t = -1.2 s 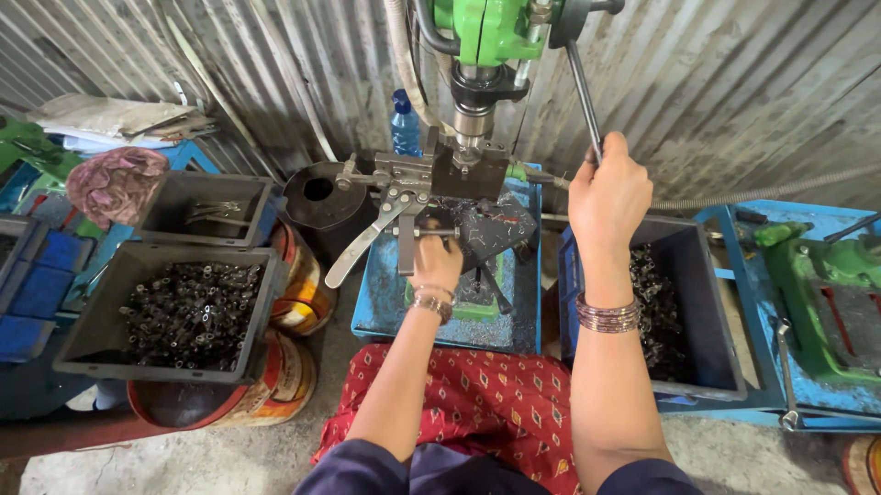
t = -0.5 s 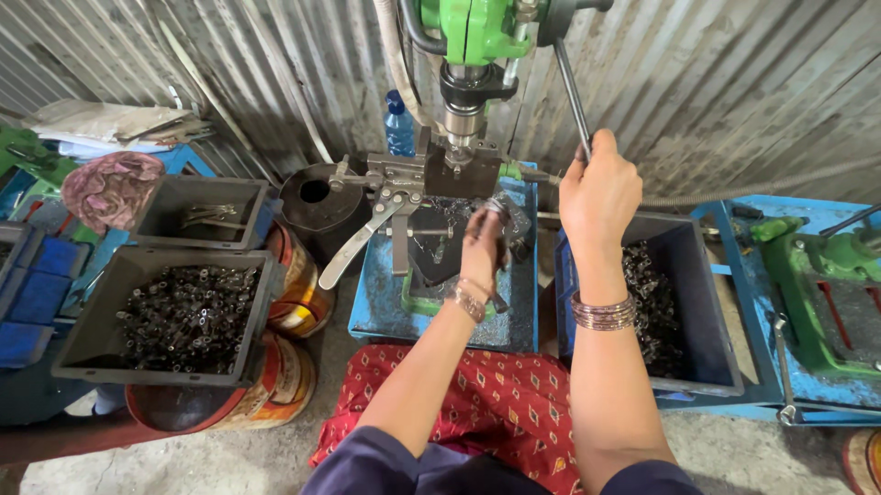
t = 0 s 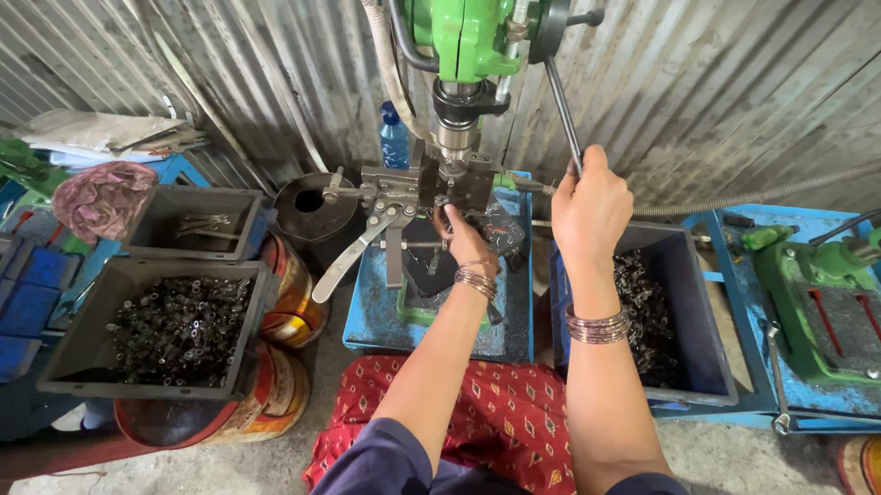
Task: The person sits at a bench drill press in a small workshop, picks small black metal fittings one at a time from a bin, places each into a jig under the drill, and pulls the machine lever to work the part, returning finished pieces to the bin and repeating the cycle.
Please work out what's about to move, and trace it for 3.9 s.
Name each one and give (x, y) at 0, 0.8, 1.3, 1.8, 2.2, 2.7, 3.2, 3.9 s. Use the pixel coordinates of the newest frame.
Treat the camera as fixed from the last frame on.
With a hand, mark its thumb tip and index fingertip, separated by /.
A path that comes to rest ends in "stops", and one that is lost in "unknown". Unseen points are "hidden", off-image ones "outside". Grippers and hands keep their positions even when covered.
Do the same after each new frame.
drill press feed lever: (564, 114) (569, 116) (572, 118) (577, 103) stops
metal toggle clamp handle: (348, 257) (353, 247) (359, 194) stops
left hand: (441, 197)/(437, 194) (356, 212)/(350, 213) (329, 156)/(321, 150) (336, 158)/(328, 154) stops
right hand: (573, 161)/(581, 171) (576, 160)/(584, 171) (578, 160)/(590, 156) (579, 124)/(585, 98) (579, 121)/(586, 94) (580, 115)/(586, 91) (581, 112)/(585, 88) (582, 108)/(586, 84)

